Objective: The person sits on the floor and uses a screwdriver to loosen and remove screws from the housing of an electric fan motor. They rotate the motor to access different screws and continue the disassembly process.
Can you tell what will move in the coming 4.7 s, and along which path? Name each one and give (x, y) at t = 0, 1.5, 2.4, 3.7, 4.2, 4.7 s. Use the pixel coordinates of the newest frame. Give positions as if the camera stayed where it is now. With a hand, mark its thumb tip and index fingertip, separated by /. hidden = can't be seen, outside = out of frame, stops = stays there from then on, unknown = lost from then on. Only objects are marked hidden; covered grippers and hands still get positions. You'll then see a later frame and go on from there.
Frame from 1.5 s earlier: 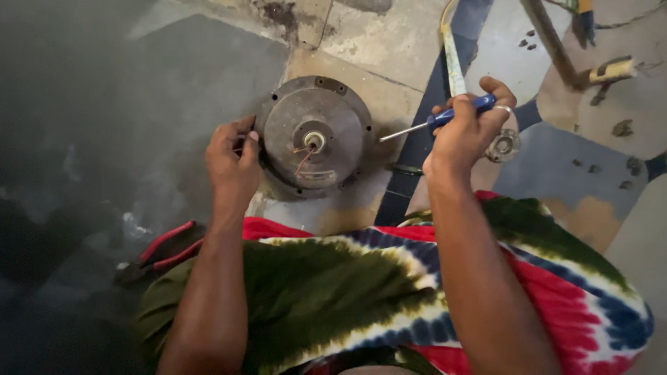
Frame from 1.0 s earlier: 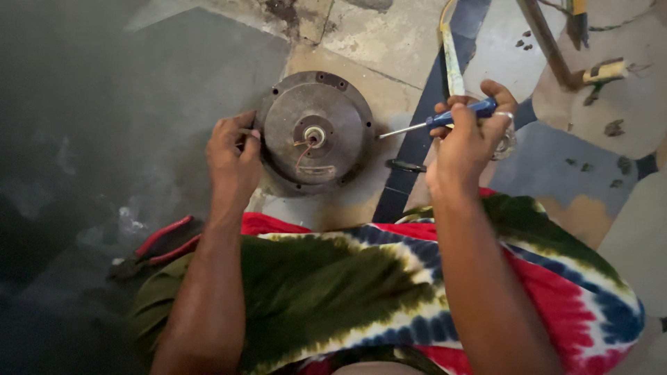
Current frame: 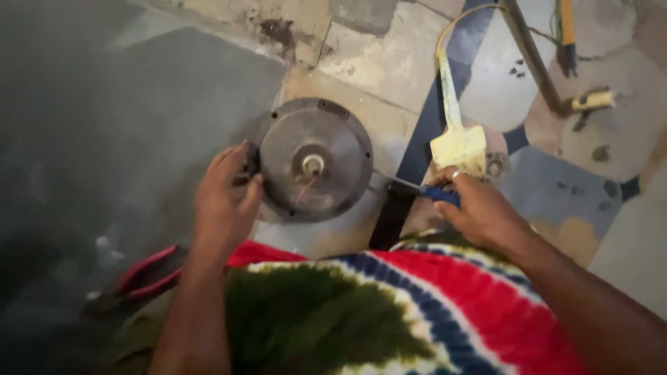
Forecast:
round grey fan motor: (314, 159) (298, 169) (291, 167) (310, 177) (308, 181) (310, 183)
blue-handled screwdriver: (422, 191) (415, 170) (417, 204) (440, 195) (432, 190) (421, 206)
left hand: (257, 178)/(248, 145) (252, 159)/(250, 142) (228, 169)/(222, 156) (279, 229)/(239, 167) (286, 226)/(241, 175) (287, 218)/(235, 165)
right hand: (437, 205)/(437, 184) (419, 179)/(414, 171) (418, 212)/(412, 209) (443, 213)/(435, 191) (429, 200)/(419, 181) (419, 225)/(413, 199)

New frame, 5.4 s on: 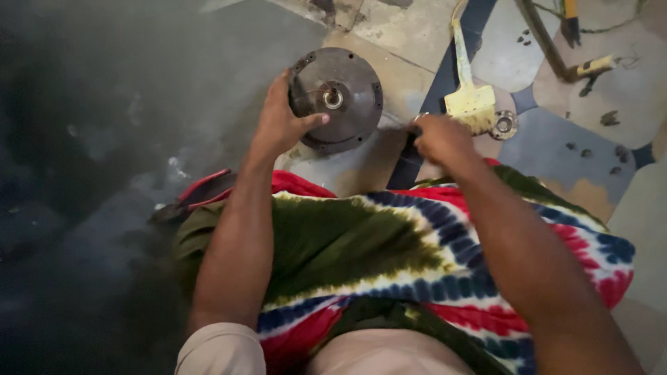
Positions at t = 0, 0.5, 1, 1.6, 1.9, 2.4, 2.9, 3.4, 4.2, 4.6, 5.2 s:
blue-handled screwdriver: (418, 129) (417, 119) (391, 149) (417, 124) (408, 145) (400, 173) (416, 143) (413, 142) (413, 128) (398, 138) (392, 135)
left hand: (325, 121)/(283, 69) (329, 121)/(290, 65) (331, 110)/(284, 61) (334, 96)/(279, 64) (330, 100)/(290, 61) (338, 112)/(285, 57) (331, 116)/(296, 68) (336, 112)/(299, 71) (332, 120)/(289, 58) (331, 102)/(283, 58) (343, 108)/(310, 37)
right hand: (416, 145)/(413, 127) (423, 124)/(410, 118) (386, 166)/(389, 152) (411, 124)/(407, 121) (412, 154)/(409, 148) (405, 183)/(407, 173) (416, 154)/(416, 145) (416, 150)/(410, 144) (420, 144)/(412, 137) (402, 148)/(401, 143) (392, 149)/(391, 146)

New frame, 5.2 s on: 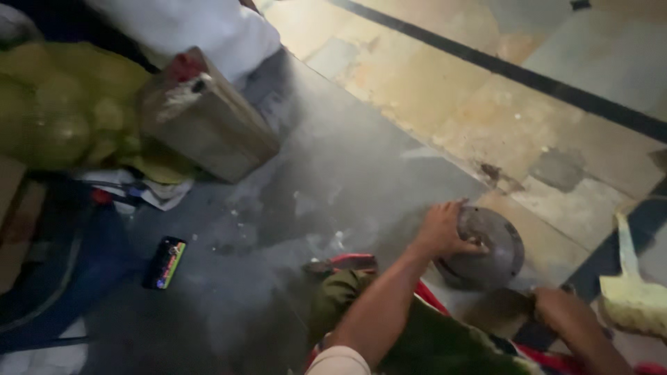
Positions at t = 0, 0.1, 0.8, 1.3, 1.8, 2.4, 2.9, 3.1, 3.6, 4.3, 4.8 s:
blue-handled screwdriver: (537, 297) (533, 301) (527, 303) (530, 301) (545, 287) (543, 280) (545, 274) (541, 276) (540, 277) (539, 280) (543, 310)
left hand: (484, 253)/(465, 198) (484, 255)/(460, 203) (487, 253)/(464, 205) (490, 253)/(464, 216) (491, 240)/(463, 209) (490, 238)/(462, 206) (488, 239)/(461, 205) (488, 237)/(461, 205) (487, 237)/(460, 205) (488, 239)/(460, 208) (488, 250)/(458, 211)
right hand: (535, 311)/(535, 308) (528, 307)/(530, 304) (529, 312)/(529, 308) (528, 308)/(527, 301) (540, 291)/(541, 289) (539, 279)/(535, 273) (541, 277)/(538, 272) (539, 273)/(532, 266) (534, 273)/(533, 267) (532, 276)/(533, 271) (535, 306)/(531, 301)

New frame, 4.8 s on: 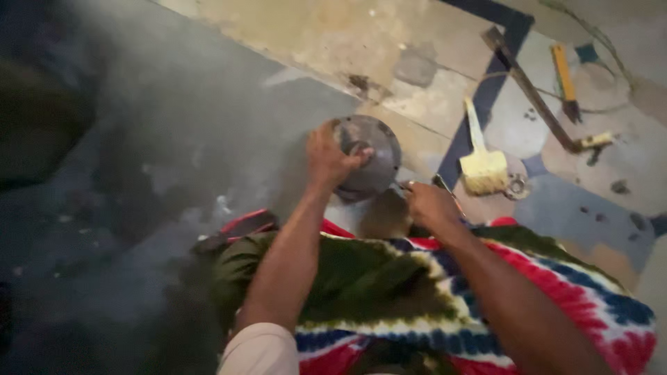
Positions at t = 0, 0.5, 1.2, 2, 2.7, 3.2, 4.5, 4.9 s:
round grey fan motor: (362, 156) (361, 156) (360, 156) (356, 153) (349, 150) (361, 153) (356, 155) (354, 153)
blue-handled screwdriver: (417, 195) (429, 196) (429, 194) (404, 201) (385, 188) (422, 189) (431, 178) (451, 180)
left hand: (368, 153)/(335, 120) (367, 154)/(338, 126) (366, 152)/(337, 126) (364, 152)/(335, 125) (353, 140)/(326, 120) (372, 151)/(339, 115) (314, 153)/(312, 146) (313, 151)/(310, 144)
right hand: (410, 194)/(408, 191) (408, 191)/(399, 183) (406, 188)/(398, 177) (399, 204)/(395, 199) (378, 190)/(380, 182) (412, 191)/(410, 185) (411, 174)/(404, 172) (430, 175)/(431, 177)

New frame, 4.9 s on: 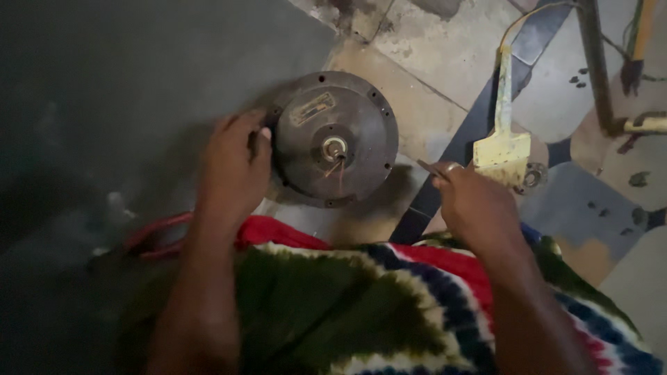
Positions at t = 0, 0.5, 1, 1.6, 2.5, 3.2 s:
round grey fan motor: (332, 140) (329, 137) (334, 140) (333, 146) (346, 151) (350, 151)
blue-handled screwdriver: (469, 194) (450, 195) (419, 200) (419, 209) (423, 208) (425, 201)
left hand: (262, 131)/(259, 112) (263, 129)/(258, 107) (276, 134)/(262, 113) (278, 132)/(264, 120) (289, 134)/(276, 130) (288, 131)/(280, 122)
right hand: (440, 183)/(439, 178) (418, 179)/(418, 162) (395, 181)/(392, 165) (393, 189)/(395, 166) (396, 171)/(413, 167) (399, 175)/(415, 170)

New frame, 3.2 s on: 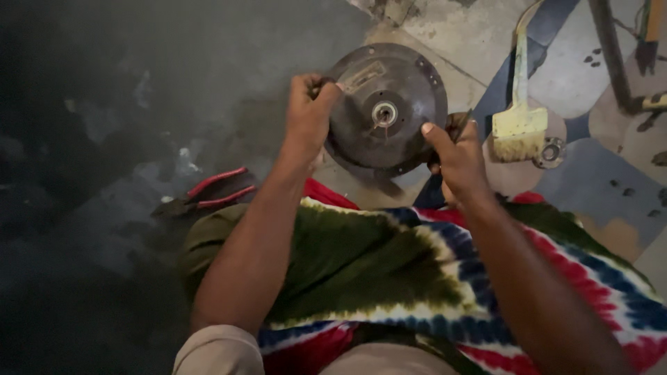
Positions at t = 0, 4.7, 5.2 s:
round grey fan motor: (385, 108) (366, 140) (367, 137)
blue-handled screwdriver: (448, 154) (435, 174) (439, 172)
right hand: (427, 130)/(440, 128) (422, 132)/(420, 142) (428, 129)/(429, 130)

